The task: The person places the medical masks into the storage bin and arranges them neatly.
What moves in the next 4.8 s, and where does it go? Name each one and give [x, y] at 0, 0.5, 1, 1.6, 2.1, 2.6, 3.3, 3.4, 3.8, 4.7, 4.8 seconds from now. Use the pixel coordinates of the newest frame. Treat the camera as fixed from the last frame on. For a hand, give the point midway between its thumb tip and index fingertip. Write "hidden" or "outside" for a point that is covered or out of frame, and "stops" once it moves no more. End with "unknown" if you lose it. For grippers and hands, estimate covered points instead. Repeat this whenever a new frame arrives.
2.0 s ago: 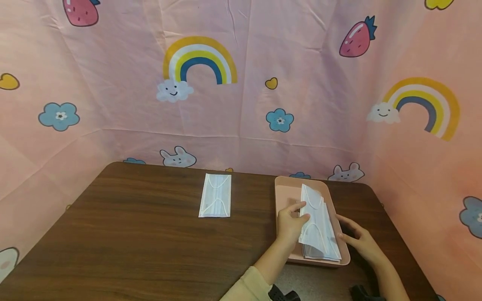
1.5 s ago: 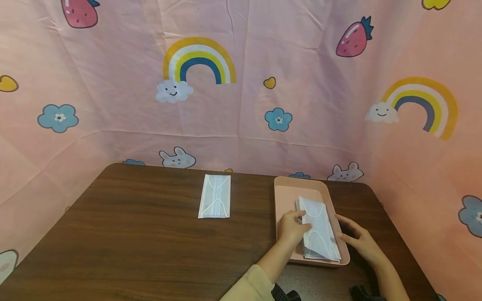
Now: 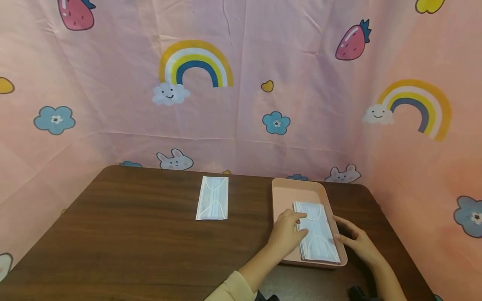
left hand: [299, 222] [284, 213] [262, 203] [225, 185] [200, 183] [194, 188] [197, 194] [197, 195] [195, 196] [192, 191] [192, 191]

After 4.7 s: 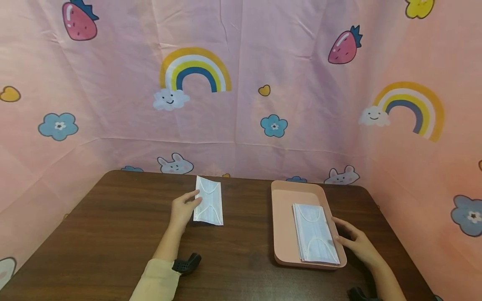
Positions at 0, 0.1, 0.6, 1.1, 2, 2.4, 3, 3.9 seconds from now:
light blue medical mask: [209, 201] [209, 200] [215, 200] [238, 203] [268, 202] [284, 211] [302, 221] [313, 231]
left hand: [193, 194] [193, 194] [201, 195] [224, 197] [253, 196] [271, 202] [290, 213] [299, 220]

